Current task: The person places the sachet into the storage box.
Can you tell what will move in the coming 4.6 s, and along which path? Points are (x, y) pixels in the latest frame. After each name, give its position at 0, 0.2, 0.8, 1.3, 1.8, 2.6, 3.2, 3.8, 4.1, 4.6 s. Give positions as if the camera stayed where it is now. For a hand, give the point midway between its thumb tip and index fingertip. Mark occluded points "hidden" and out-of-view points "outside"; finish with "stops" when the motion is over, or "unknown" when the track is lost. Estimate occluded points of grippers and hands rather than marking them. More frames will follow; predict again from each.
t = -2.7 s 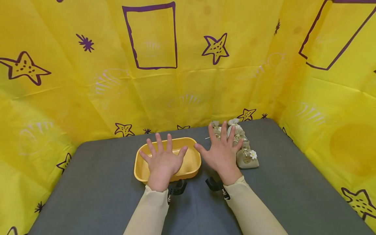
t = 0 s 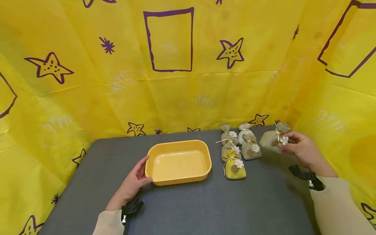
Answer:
brown burlap sachet with white flower: (274, 139) (265, 126) (204, 129) (172, 151) (163, 155) stops
right hand: (278, 144) (269, 130) (207, 132) (173, 153) (163, 157) (161, 154) (217, 143) (248, 165) (240, 166) (237, 170)

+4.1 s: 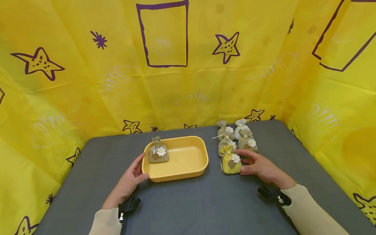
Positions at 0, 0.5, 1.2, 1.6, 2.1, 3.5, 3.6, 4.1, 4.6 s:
yellow sachet with white flower: (231, 163) (231, 163) (235, 165) (245, 161) (228, 157) (177, 150) stops
right hand: (236, 162) (234, 165) (239, 168) (249, 163) (234, 160) (177, 151) (175, 151) (173, 151) (180, 143)

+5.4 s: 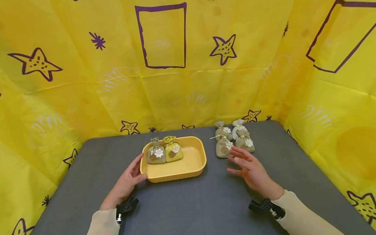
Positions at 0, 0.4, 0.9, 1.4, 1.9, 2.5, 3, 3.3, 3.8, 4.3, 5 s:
beige burlap sachet with white flower: (244, 144) (244, 144) (244, 144) (244, 144) (245, 145) (245, 148) (255, 154) (258, 156) (246, 160) (218, 162) (190, 147)
right hand: (231, 153) (259, 158) (262, 149) (250, 143) (246, 148) (244, 149) (255, 154) (259, 157) (247, 161) (219, 163) (188, 147)

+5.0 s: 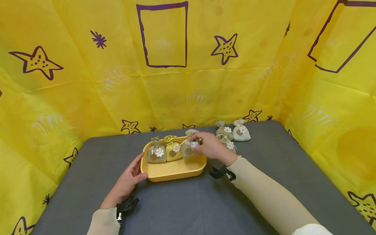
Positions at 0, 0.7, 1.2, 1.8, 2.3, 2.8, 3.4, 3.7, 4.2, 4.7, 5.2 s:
beige burlap sachet with long string: (229, 145) (229, 145) (229, 145) (229, 145) (229, 145) (229, 145) (227, 149) (228, 152) (228, 155) (226, 146) (187, 153)
right hand: (188, 147) (187, 144) (190, 145) (217, 154) (235, 155) (230, 151) (223, 150) (224, 153) (226, 156) (224, 147) (185, 154)

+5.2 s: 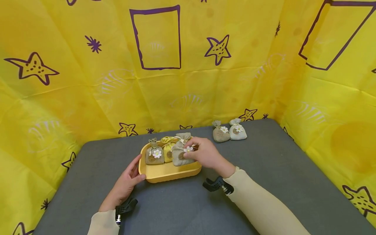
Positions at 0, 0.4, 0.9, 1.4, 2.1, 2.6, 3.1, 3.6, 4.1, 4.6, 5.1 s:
beige burlap sachet with long string: (183, 153) (160, 160) (153, 165) stops
white sachet with flower: (237, 131) (237, 131) (237, 131) (237, 131) (237, 131) (237, 131) (237, 131) (237, 131) (237, 131) (238, 134) (239, 140)
right hand: (182, 154) (159, 162) (154, 165) (157, 165) (204, 150) (238, 158) (256, 154) (254, 136) (240, 128) (239, 135) (237, 140)

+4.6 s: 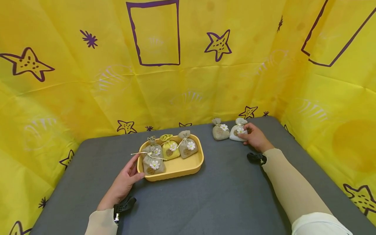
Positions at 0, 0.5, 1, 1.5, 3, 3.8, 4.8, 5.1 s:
white sachet with flower: (239, 132) (239, 138) (246, 151) (233, 143) (171, 159) stops
right hand: (239, 133) (237, 138) (245, 151) (234, 144) (170, 159) (206, 151) (236, 133) (230, 129)

